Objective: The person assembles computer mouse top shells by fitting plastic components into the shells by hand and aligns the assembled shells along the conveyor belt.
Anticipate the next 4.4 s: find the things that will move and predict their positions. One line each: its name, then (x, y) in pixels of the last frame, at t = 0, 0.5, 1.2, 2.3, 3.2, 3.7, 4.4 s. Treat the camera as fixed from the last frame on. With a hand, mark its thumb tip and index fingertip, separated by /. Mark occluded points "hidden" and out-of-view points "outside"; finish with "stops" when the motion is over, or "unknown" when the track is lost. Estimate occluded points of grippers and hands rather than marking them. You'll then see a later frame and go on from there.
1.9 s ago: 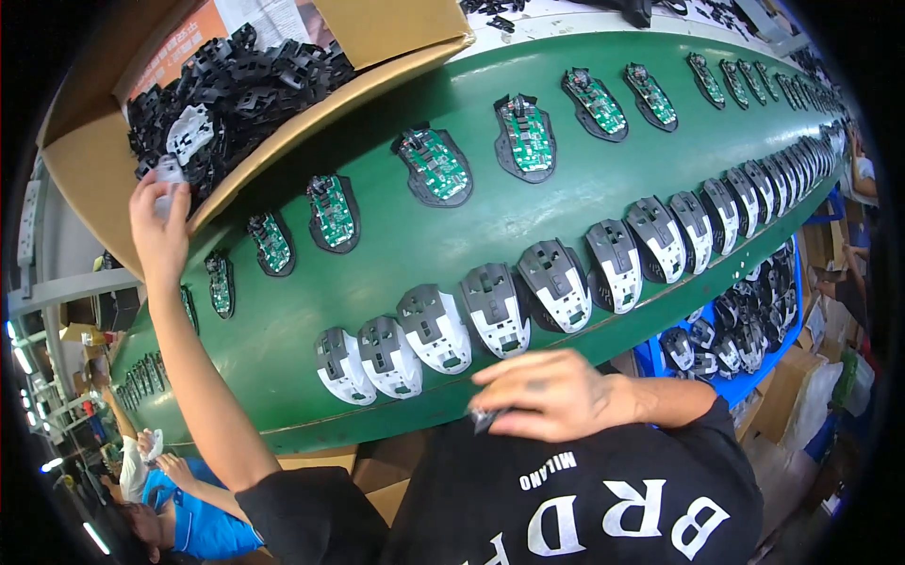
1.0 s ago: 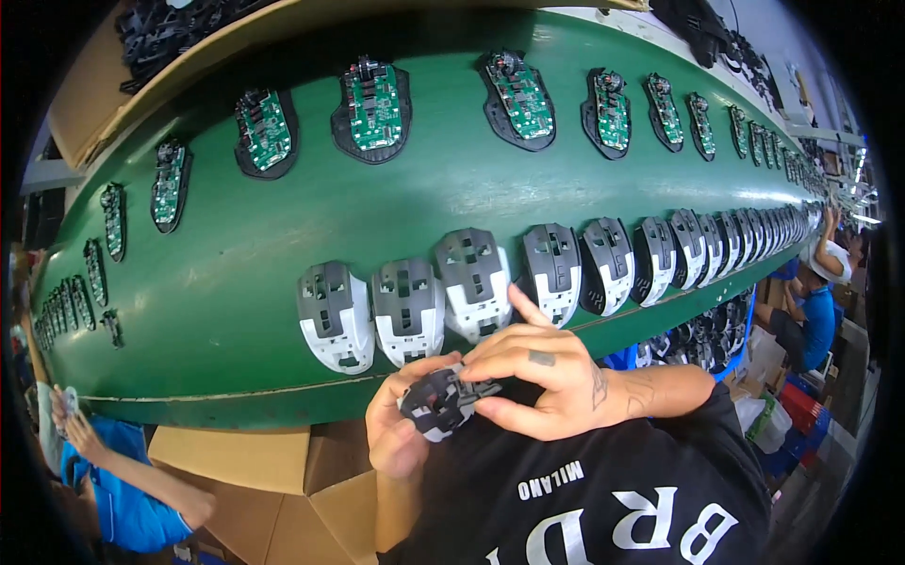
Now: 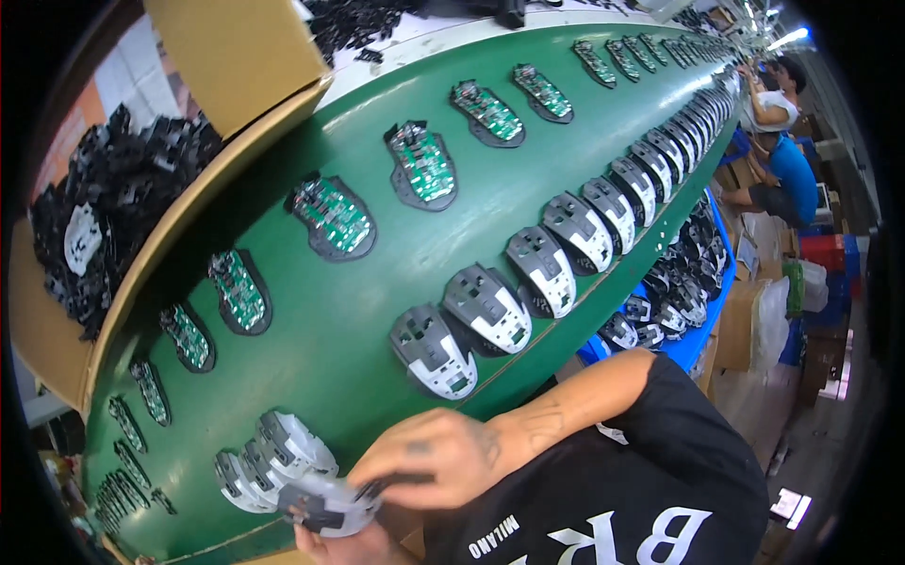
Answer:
white and grey mouse top shell: (328, 504) (423, 393) (415, 358) (334, 379) (391, 348) (420, 367) (400, 401)
small black plastic button piece: (389, 483) (487, 371) (461, 354) (394, 388) (410, 379) (433, 405) (412, 425)
left hand: (294, 529)/(290, 484) (398, 431)/(392, 400) (423, 388)/(424, 375) (354, 404)/(343, 395) (392, 410)/(330, 354) (441, 413)/(362, 347) (423, 426)/(367, 380)
right hand: (391, 493)/(363, 478) (480, 382)/(480, 367) (474, 363)/(476, 344) (409, 390)/(407, 382) (422, 371)/(420, 338) (444, 409)/(439, 384) (436, 420)/(412, 404)

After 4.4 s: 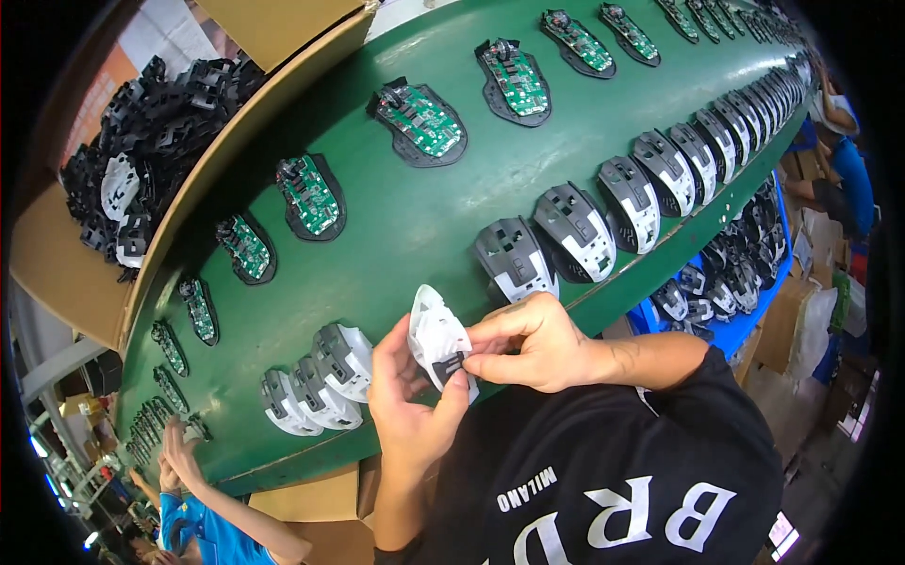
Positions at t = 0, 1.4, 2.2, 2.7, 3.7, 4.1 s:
white and grey mouse top shell: (440, 340) (282, 400) (309, 384) (315, 392) (311, 381) (333, 384)
white and grey mouse top shell: (324, 391) (324, 391) (378, 340) (423, 329) stops
white and grey mouse top shell: (346, 360) (395, 341) (444, 273) (473, 292) stops
left hand: (460, 369)/(408, 315) (292, 405)/(258, 381) (379, 379)/(308, 371) (340, 400)/(304, 405) (333, 408)/(301, 398) (302, 406)/(269, 399)
right hand: (474, 364)/(452, 345) (467, 366)/(436, 338) (438, 363)/(372, 334) (515, 117)/(495, 86) (482, 14)/outside (506, 17)/outside

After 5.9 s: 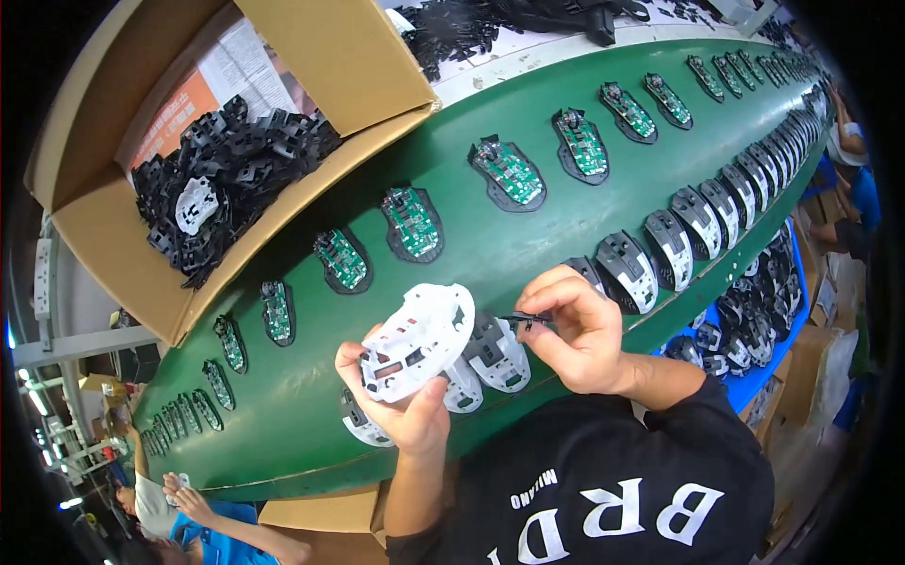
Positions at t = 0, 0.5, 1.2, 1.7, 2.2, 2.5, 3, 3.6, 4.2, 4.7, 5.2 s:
white and grey mouse top shell: (416, 342) (453, 337) (426, 331) (387, 353) (434, 332) (435, 333) (425, 354) (300, 423) (360, 424) stops
small black plastic button piece: (526, 319) (491, 356) (476, 334) (431, 360) (448, 362) (443, 360) (442, 380) hidden hidden hidden hidden
small black plastic button piece: hidden hidden hidden hidden hidden hidden hidden hidden hidden (511, 57) (639, 247)
left hand: (444, 381)/(360, 345) (419, 364)/(431, 315) (395, 360)/(391, 304) (398, 399)/(362, 324) (443, 368)/(394, 307) (450, 363)/(406, 311) (450, 384)/(398, 326) (296, 439)/(302, 412) (376, 430)/(353, 404) (355, 414)/(320, 397) (216, 223)/(201, 170)
right hand: (527, 329)/(523, 311) (509, 359)/(502, 349) (492, 349)/(487, 322) (465, 393)/(441, 342) (469, 360)/(461, 348) (467, 360)/(463, 351) (459, 383)/(463, 371) (466, 106)/(467, 94) (496, 62)/(486, 57) (524, 60)/(512, 31) (644, 247)/(644, 227)

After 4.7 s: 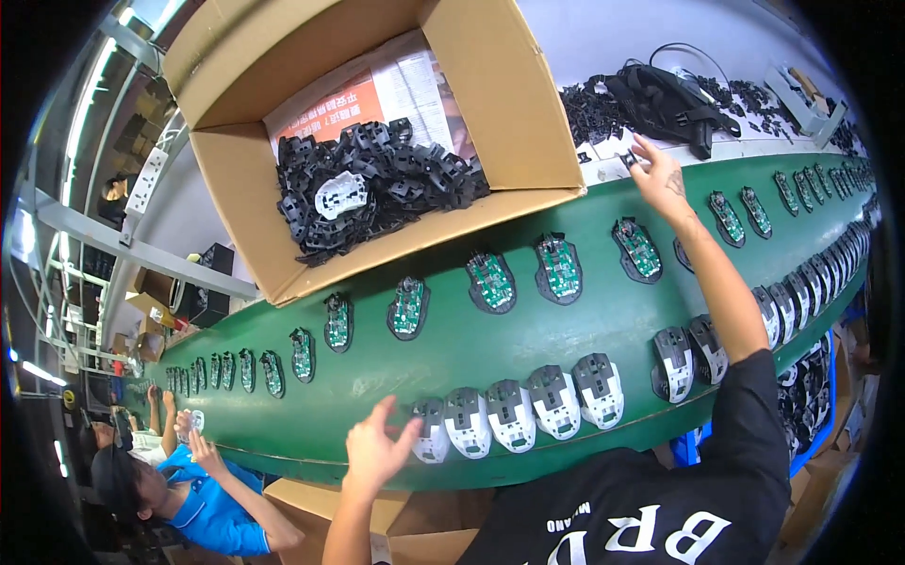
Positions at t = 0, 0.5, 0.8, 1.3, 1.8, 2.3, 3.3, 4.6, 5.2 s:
white and grey mouse top shell: (341, 195) (345, 187) (367, 203) (452, 266) (522, 318) (523, 330) (530, 340) (470, 366) (393, 427)
small black plastic button piece: (628, 160) (696, 339) (704, 334) (592, 366) (536, 332) (533, 336) (537, 363) (487, 400) hidden
left hand: (420, 424)/(391, 400) (353, 220)/(355, 170) (366, 216)/(357, 158) (388, 316)/(381, 243) (483, 372)/(453, 306) (497, 372)/(468, 321) (543, 367)/(512, 323) (475, 394)/(437, 335) (378, 443)/(385, 408)
right hand: (638, 165)/(632, 136) (699, 340)/(703, 323) (701, 340)/(708, 326) (589, 373)/(599, 351) (555, 334)/(565, 316) (539, 344)/(554, 318) (547, 366)/(547, 348) (515, 406)/(505, 383) (613, 355)/(608, 343)

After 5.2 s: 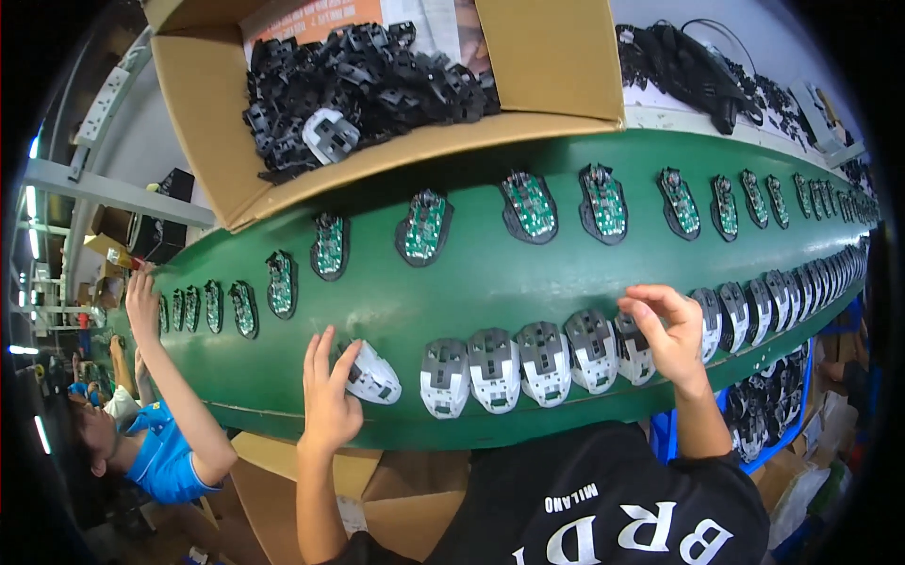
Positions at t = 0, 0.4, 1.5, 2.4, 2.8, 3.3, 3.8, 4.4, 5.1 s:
white and grey mouse top shell: (369, 373) (396, 388) (411, 367) stops
white and grey mouse top shell: (330, 136) (330, 136) (339, 125) (464, 302) (485, 198) (457, 172) (506, 202) (510, 217) (557, 264)
white and grey mouse top shell: (635, 346) (632, 329) (652, 329) (663, 345) stops
small black plastic button piece: hidden hidden hidden hidden hidden (643, 134) (547, 254) (547, 248) hidden
left hand: (350, 390)/(359, 349) (408, 388)/(404, 359) (339, 154)/(363, 120) (374, 294)/(402, 281) (452, 249)/(415, 186) (440, 253)/(397, 184) (480, 279)/(451, 204) (470, 273)/(454, 204) (564, 332)/(536, 230)
right hand: (634, 308)/(630, 293) (602, 334)/(606, 311) (631, 328)/(629, 307) (591, 112)/(589, 104) (604, 115)/(608, 112) (662, 148)/(654, 118) (606, 246)/(577, 201) (578, 237)/(568, 188) (575, 312)/(644, 167)

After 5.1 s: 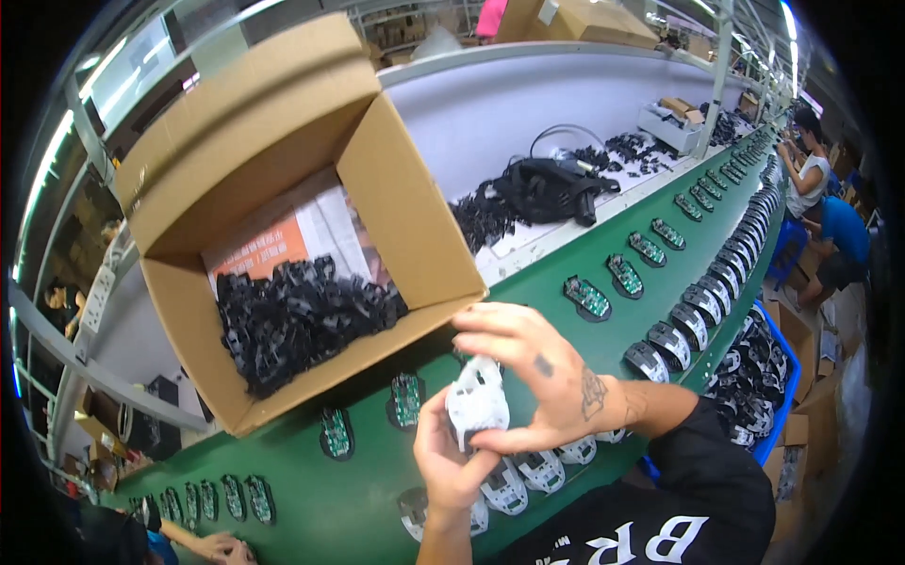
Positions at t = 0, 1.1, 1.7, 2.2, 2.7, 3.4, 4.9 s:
white and grey mouse top shell: (477, 403) (467, 434) (350, 528) (390, 519) (416, 522) (430, 511) (430, 511)
left hand: (496, 441)/(455, 387) (508, 451)/(455, 419) (364, 543)/(325, 517) (399, 531)/(360, 514) (429, 535)/(380, 502) outside (266, 558)/(276, 545)
right hand: (483, 423)/(471, 340) (515, 443)/(504, 430) (572, 488)/(562, 483) (595, 479)/(588, 480) (593, 471)/(586, 470) (571, 485)/(564, 488) (565, 492)/(559, 493)

